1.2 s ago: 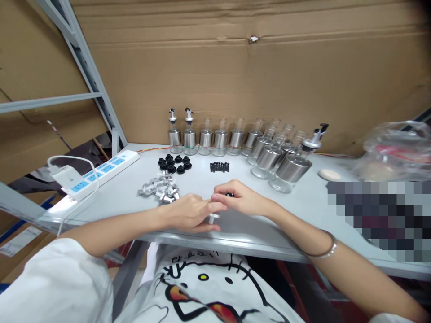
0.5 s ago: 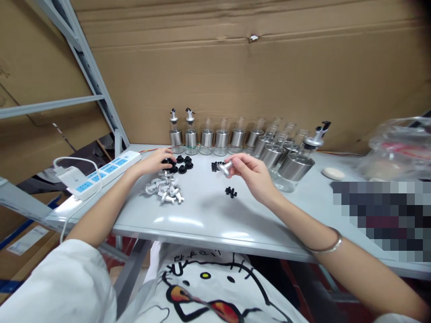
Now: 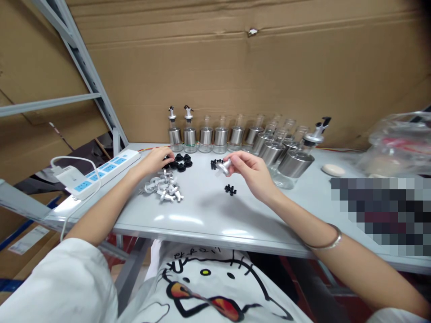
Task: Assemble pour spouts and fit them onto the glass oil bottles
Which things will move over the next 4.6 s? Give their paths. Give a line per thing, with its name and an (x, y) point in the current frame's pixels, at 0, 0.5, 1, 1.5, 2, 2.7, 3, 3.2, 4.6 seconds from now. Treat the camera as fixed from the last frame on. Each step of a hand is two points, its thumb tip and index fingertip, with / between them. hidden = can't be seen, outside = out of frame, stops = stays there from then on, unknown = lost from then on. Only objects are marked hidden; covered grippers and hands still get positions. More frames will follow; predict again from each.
silver spout body: (224, 168) (224, 168) (223, 169) (226, 174) (226, 178) (218, 168) (216, 170) (216, 172) (211, 182)
black ribbed stopper: hidden hidden (168, 167) (212, 180) (217, 195) (208, 172) (208, 173) (208, 173) (204, 183)
left hand: (174, 159)/(173, 161) (172, 162)/(172, 163) (170, 160)/(168, 163) (203, 180)/(201, 184) (210, 198)/(218, 192) (207, 175)/(207, 174) (209, 177)/(207, 174) (208, 177)/(207, 171) (206, 187)/(204, 184)
right hand: (231, 156)/(225, 162) (230, 156)/(224, 164) (229, 158)/(224, 165) (229, 157)/(225, 168) (221, 162)/(224, 173) (231, 158)/(232, 165) (225, 165)/(226, 169) (219, 172)/(222, 171) (212, 182)/(214, 186)

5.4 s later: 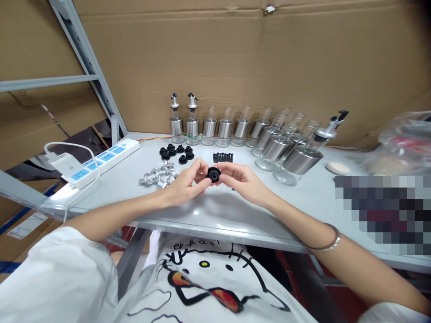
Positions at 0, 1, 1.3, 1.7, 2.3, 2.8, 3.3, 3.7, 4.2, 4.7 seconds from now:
silver spout body: (214, 171) (214, 176) (213, 176) (213, 182) (213, 185) (215, 180) (214, 180) (214, 178) (214, 176) (213, 174)
black ribbed stopper: (213, 175) (213, 180) (213, 181) (213, 187) (213, 189) (215, 185) (214, 185) (213, 192) (211, 189) (213, 181)
left hand: (213, 181)/(203, 177) (212, 186)/(205, 177) (210, 189)/(205, 176) (209, 195)/(208, 183) (206, 197)/(205, 190) (209, 192)/(206, 185) (209, 191)/(206, 185) (208, 197)/(202, 194) (206, 196)/(207, 189) (214, 188)/(214, 176)
right hand: (217, 177)/(211, 174) (217, 185)/(210, 177) (218, 187)/(211, 176) (220, 195)/(212, 185) (220, 197)/(219, 189) (220, 193)/(217, 183) (219, 190)/(216, 183) (218, 199)/(219, 188) (216, 195)/(216, 189) (218, 186)/(223, 178)

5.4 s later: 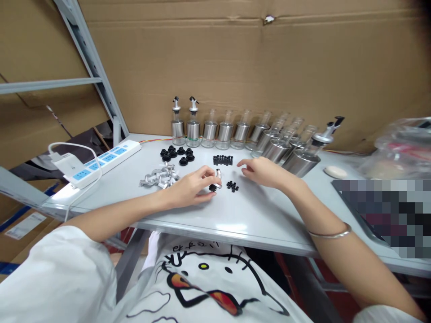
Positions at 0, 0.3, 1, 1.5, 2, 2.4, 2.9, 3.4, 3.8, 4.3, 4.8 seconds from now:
silver spout body: (218, 178) (220, 180) (220, 186) (221, 190) (215, 181) (216, 181) (214, 179) (215, 180) (214, 179) (216, 179) (219, 185)
black ribbed stopper: (213, 188) (215, 190) (216, 198) (215, 197) (212, 189) (214, 190) (212, 188) (212, 188) (212, 187) (213, 188) (215, 194)
black spout lever: (232, 161) (232, 161) (233, 163) (242, 170) (234, 165) (221, 171) (221, 170) (220, 171) (220, 170) (221, 171) (222, 176)
left hand: (213, 192)/(219, 186) (216, 195)/(220, 189) (217, 203)/(224, 194) (216, 203)/(228, 188) (213, 195)/(221, 161) (213, 195)/(219, 161) (213, 192)/(220, 161) (213, 193)/(220, 163) (213, 190)/(221, 162) (213, 191)/(221, 164) (217, 200)/(224, 169)
right hand: (245, 170)/(237, 168) (237, 173)/(233, 163) (234, 172)/(233, 167) (247, 175)/(250, 176) (239, 170)/(238, 172) (227, 177)/(232, 180) (225, 178)/(231, 181) (224, 180)/(228, 182) (221, 178)/(228, 181) (215, 192)/(230, 183) (215, 194)/(230, 186)

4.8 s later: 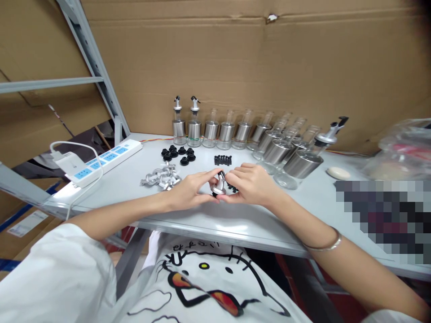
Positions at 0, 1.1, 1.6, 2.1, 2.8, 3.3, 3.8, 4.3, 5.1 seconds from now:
silver spout body: (220, 185) (219, 183) (215, 170) (217, 172) (217, 172) (217, 174) (233, 155) (250, 149) (268, 152)
black ribbed stopper: (215, 194) (216, 191) (214, 175) (217, 177) (217, 178) (218, 180) (233, 161) (247, 158) (266, 162)
black spout lever: (223, 176) (223, 176) (221, 165) (219, 167) (221, 167) (209, 163) (235, 143) (248, 141) (276, 136)
glass oil bottle with steel sleeve: (211, 130) (211, 130) (211, 130) (211, 130) (211, 130) (211, 130) (211, 130) (210, 130) (222, 186)
left hand: (218, 200)/(225, 169) (218, 203)/(224, 169) (217, 184)/(212, 167) (212, 175)/(214, 174) (215, 185)/(217, 172) (215, 184)/(220, 173) (211, 133)/(213, 129) (215, 117)/(216, 110) (240, 154)/(234, 141)
right hand: (216, 194)/(232, 187) (220, 190)/(231, 188) (222, 178)/(222, 180) (223, 177)/(229, 186) (224, 178)/(225, 183) (217, 191)/(219, 173) (232, 163)/(229, 158) (248, 154)/(238, 152) (264, 164)/(260, 155)

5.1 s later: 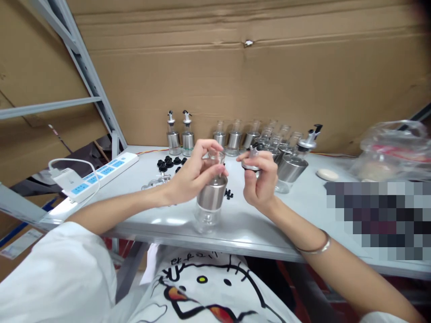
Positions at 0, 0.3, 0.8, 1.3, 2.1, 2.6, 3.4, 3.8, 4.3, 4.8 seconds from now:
silver spout body: (251, 161) (244, 158) (222, 163) (226, 166) (220, 175) (248, 138) (207, 123) (205, 121) stops
black ribbed stopper: (250, 170) (238, 165) (220, 173) (223, 176) (217, 184) (246, 147) (207, 128) stops
black spout lever: (257, 147) (259, 147) (230, 149) (233, 152) (227, 166) (260, 120) (209, 115) stops
glass oil bottle with steel sleeve: (211, 195) (214, 205) (216, 201) (217, 204) (216, 205) (230, 177) (203, 144) stops
left hand: (225, 165)/(220, 153) (222, 186)/(213, 167) (229, 223)/(227, 192) (230, 228)/(228, 209) (230, 228)/(231, 206) (231, 214)/(228, 190) (232, 214)/(229, 201) (227, 221)/(234, 216) (161, 173)/(167, 171) (154, 180)/(168, 181)
right hand: (249, 172)/(244, 164) (230, 196)/(240, 153) (216, 198)/(218, 165) (220, 192)/(223, 169) (221, 188)/(215, 181) (238, 151)/(242, 141) (202, 125)/(206, 125) (206, 132)/(203, 124) (226, 156)/(220, 158) (233, 156)/(226, 158)

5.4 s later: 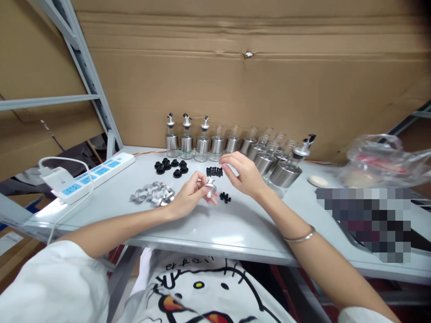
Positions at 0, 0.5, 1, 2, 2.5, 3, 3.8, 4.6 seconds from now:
small black spout cap: hidden hidden hidden (220, 187) (217, 185) (216, 177) (213, 179) (215, 183)
left hand: (215, 185)/(204, 186) (205, 180)/(201, 181) (212, 200)/(215, 190) (210, 200)/(215, 193) (210, 202)/(214, 194) (211, 203)/(213, 194) (211, 204)/(214, 195) (212, 206)/(215, 198)
right hand: (223, 167)/(218, 169) (211, 179)/(208, 179) (213, 179)/(208, 183) (227, 185)/(223, 189) (222, 186)/(215, 188) (218, 179)/(215, 179) (215, 182)/(214, 181) (215, 184)/(213, 183)

